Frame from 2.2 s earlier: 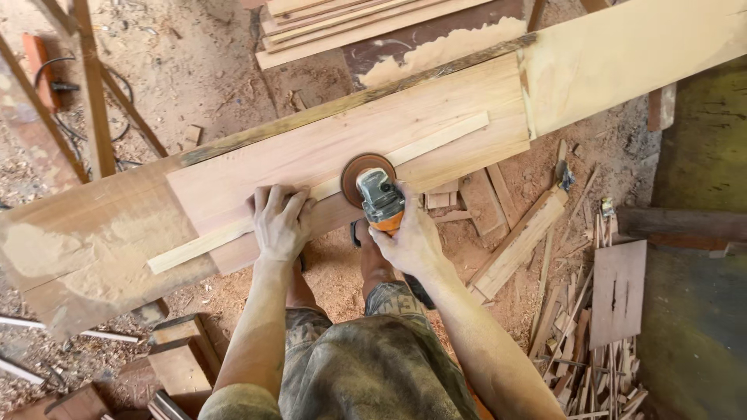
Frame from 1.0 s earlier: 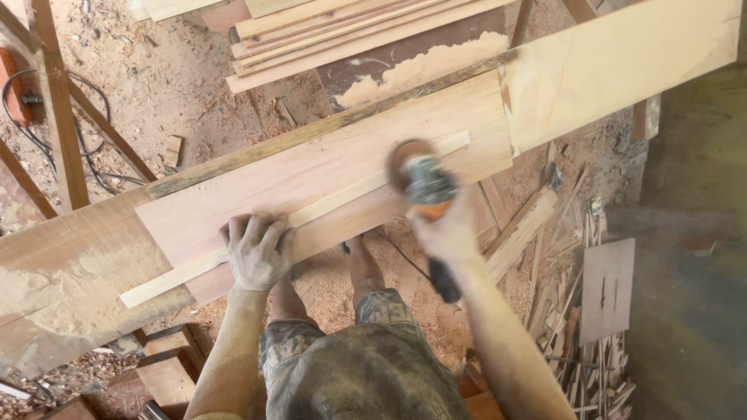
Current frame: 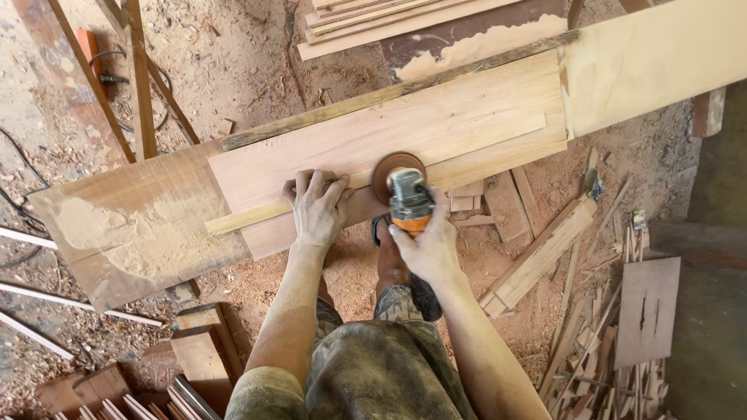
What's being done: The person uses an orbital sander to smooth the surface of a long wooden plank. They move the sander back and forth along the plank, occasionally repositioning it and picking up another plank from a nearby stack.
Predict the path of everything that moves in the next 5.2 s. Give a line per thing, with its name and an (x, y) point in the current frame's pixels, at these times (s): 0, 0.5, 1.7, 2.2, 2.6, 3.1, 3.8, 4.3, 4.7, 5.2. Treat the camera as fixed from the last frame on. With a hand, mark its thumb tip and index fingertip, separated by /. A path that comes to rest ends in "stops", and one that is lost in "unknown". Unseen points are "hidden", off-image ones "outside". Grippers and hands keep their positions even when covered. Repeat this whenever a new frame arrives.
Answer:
orange and black disc sander: (410, 210) (519, 187) (553, 170) (568, 248) (548, 258) (497, 232) (481, 205) (569, 177) (431, 214) (579, 170)
thin pale wooden strip: (373, 176) (367, 184) (365, 184) (372, 177) (319, 136) (392, 170) (389, 188) (382, 194) (379, 192) (377, 190)
left hand: (349, 187)/(348, 178) (350, 193)/(345, 188) (346, 193)/(336, 182) (403, 168)/(398, 163) (352, 131)/(357, 137) (368, 189)/(362, 172) (362, 202)/(360, 189) (360, 202)/(357, 192) (355, 204)/(351, 193) (361, 201)/(353, 186)
right hand: (396, 229)/(434, 190) (499, 184)/(550, 157) (534, 168)/(591, 144) (554, 244)/(601, 236) (538, 255)/(581, 249) (477, 238)/(527, 209) (464, 212)/(508, 177) (552, 168)/(606, 152) (415, 224)/(457, 186) (561, 166)/(621, 148)

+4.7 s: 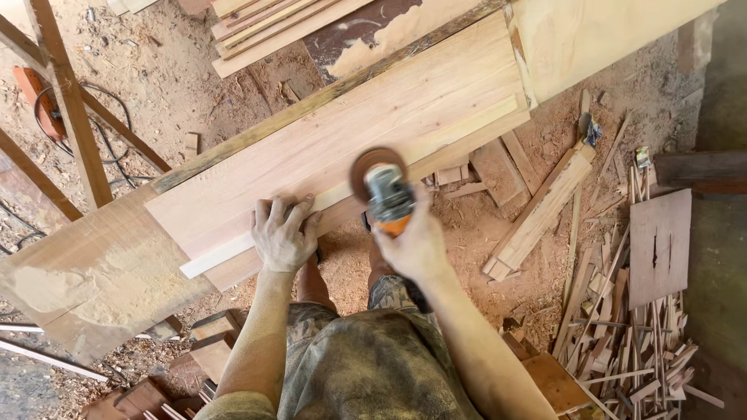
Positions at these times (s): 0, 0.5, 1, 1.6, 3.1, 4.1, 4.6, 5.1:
orange and black disc sander: (392, 212) (546, 137) (521, 196) (485, 218) (485, 246) (394, 203) (516, 136) (474, 150)
thin pale wooden strip: (348, 189) (344, 188) (181, 392) (31, 328) stops
thin tan wooden strip: hidden hidden hidden hidden (369, 167) (348, 178) (359, 171) (355, 174)
left hand: (316, 212)/(310, 202) (320, 209)/(309, 196) (137, 366)/(153, 365) (147, 246)/(161, 247) (266, 228)/(262, 207) (273, 222)/(268, 214) (267, 224)/(257, 225) (264, 224)/(254, 221)
right hand: (377, 226)/(416, 179) (525, 138)/(590, 107) (482, 156)/(556, 135) (465, 219)/(530, 198) (469, 246)/(520, 233) (382, 220)/(413, 175) (494, 130)/(550, 99) (456, 164)/(504, 123)

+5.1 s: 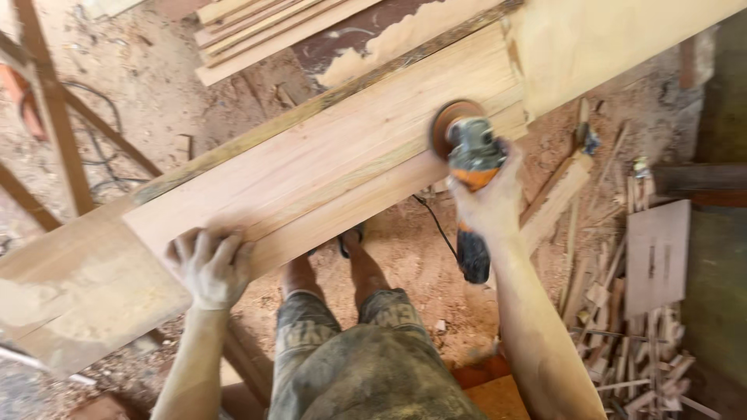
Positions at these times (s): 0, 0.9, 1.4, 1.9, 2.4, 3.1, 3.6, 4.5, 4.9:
orange and black disc sander: (472, 166) (419, 239) (407, 213) (526, 156) (392, 216) (394, 217) (570, 147) (342, 247) (475, 204)
thin tan wooden strip: (348, 187) (343, 191) (337, 198) (345, 195) (332, 196) (330, 196) (328, 194) (347, 192) (339, 197)
left hand: (251, 238)/(241, 234) (281, 236)/(267, 217) (287, 226)/(282, 215) (286, 226)/(281, 217) (283, 229)/(278, 214) (254, 244)/(244, 233) (248, 240)/(239, 234) (274, 233)/(263, 224) (272, 230)/(261, 225)
right hand: (453, 179)/(503, 139) (400, 254)/(445, 212) (390, 229)/(430, 186) (507, 153)/(566, 127) (374, 227)/(414, 185) (376, 236)/(414, 186) (550, 131)/(616, 110) (332, 264)/(362, 215) (455, 209)/(506, 176)

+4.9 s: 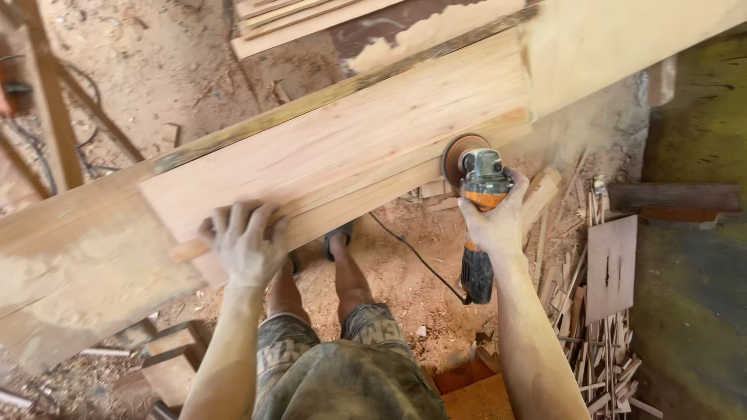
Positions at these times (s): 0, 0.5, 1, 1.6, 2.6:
orange and black disc sander: (482, 196) (534, 156) (363, 221) (495, 179) (529, 276)
thin tan wooden strip: (354, 183) (349, 186) (369, 177) (351, 185) (371, 72)
left hand: (285, 213)/(274, 207) (280, 217)/(267, 210) (281, 218)/(274, 205) (279, 220)/(269, 209) (355, 138)/(354, 139)
right hand: (463, 200)/(511, 170) (517, 142)/(565, 126) (349, 239)/(389, 195) (477, 182)/(525, 148) (521, 268)/(554, 265)

